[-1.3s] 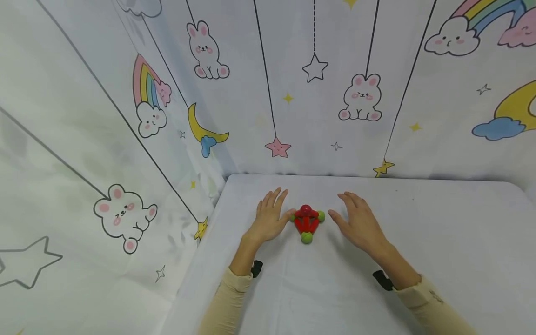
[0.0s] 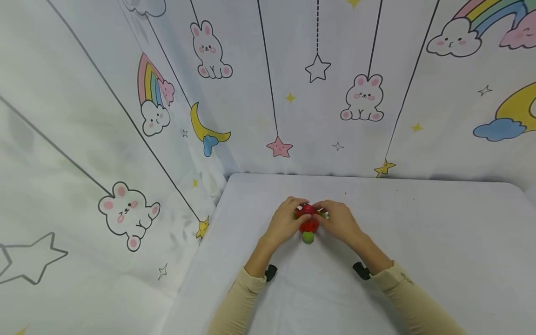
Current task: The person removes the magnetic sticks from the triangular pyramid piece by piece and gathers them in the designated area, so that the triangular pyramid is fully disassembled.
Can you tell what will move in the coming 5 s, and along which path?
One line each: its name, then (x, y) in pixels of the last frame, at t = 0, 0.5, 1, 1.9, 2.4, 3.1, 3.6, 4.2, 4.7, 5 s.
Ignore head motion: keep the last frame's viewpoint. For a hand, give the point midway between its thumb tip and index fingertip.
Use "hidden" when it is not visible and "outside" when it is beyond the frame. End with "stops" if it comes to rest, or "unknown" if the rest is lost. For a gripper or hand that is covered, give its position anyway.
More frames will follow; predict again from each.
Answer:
red magnetic ball: (307, 209) (306, 209) (307, 209) (306, 207) (299, 206) (290, 204) (282, 204) (282, 210) stops
red magnetic stick: (307, 224) (307, 224) (307, 224) (306, 222) (302, 220) (297, 216) stops
left hand: (311, 210) (313, 211) (314, 210) (311, 209) (304, 208) (294, 205) (287, 205) (285, 209) stops
right hand: (314, 213) (315, 213) (316, 213) (322, 212) (327, 212) (337, 212) (342, 213) (349, 215) (352, 217) (354, 220)

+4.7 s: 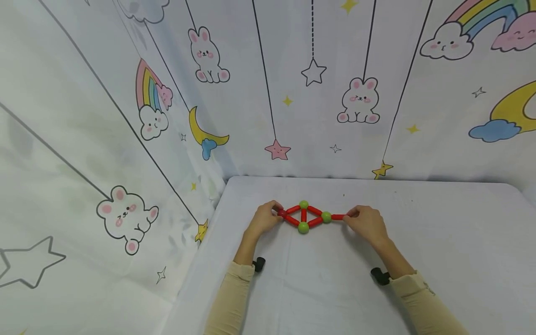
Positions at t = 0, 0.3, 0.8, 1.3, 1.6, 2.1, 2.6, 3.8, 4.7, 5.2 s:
right hand: (350, 218) (352, 221) (351, 220) (337, 209) (322, 208) (303, 212) (293, 221) stops

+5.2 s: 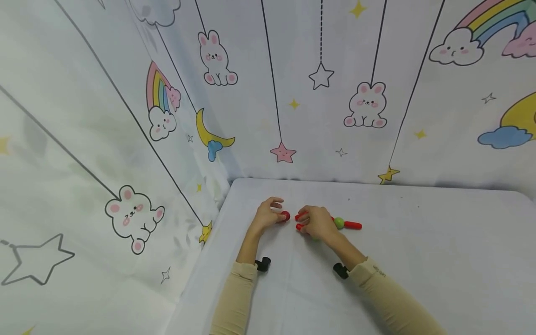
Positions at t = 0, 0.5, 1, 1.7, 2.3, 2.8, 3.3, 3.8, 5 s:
red magnetic ball: (285, 216) (277, 207) (273, 203) stops
left hand: (285, 209) (278, 202) (273, 198) (272, 195) (271, 195) (270, 196) (284, 204) (300, 220) (304, 222)
right hand: (301, 223) (303, 223) (311, 222) (317, 227) stops

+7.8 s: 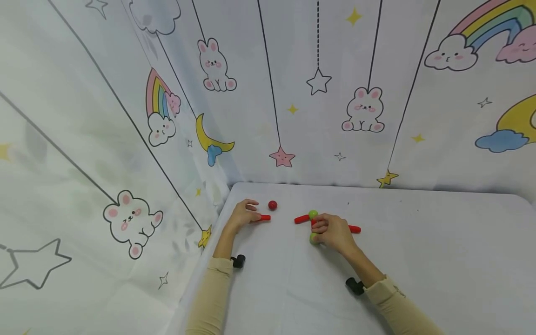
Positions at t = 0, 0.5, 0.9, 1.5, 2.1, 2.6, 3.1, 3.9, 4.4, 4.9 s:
left hand: (260, 210) (255, 210) (254, 211) (255, 212) (259, 208) (275, 211) (290, 214) (300, 218) stops
right hand: (315, 231) (315, 231) (315, 232) (314, 231) (316, 228) (318, 220) (317, 214) stops

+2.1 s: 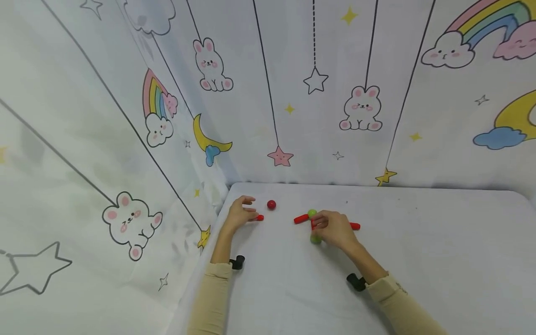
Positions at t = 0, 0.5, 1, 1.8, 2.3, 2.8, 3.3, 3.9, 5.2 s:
red magnetic stick: (301, 219) (301, 219) (301, 219) (301, 219) (301, 219) (300, 218) (300, 218) (299, 219) (282, 216)
left hand: (257, 208) (273, 211) (289, 213) (299, 217) (298, 216) (298, 215) (297, 215) (297, 215) (278, 210)
right hand: (314, 227) (317, 219) (315, 213) (314, 209) (315, 210) stops

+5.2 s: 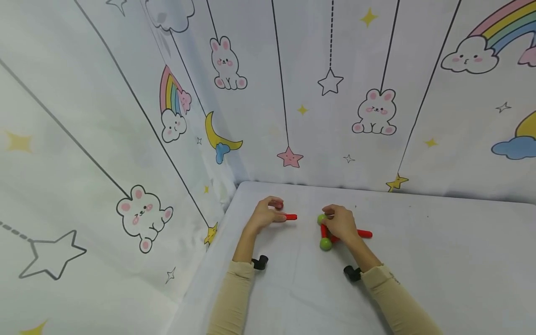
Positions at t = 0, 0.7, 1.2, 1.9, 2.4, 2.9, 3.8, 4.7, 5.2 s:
red magnetic stick: (290, 217) (274, 217) (265, 220) stops
left hand: (286, 211) (269, 209) (260, 212) (258, 213) (258, 213) (263, 206) (307, 214) (321, 217) (320, 216)

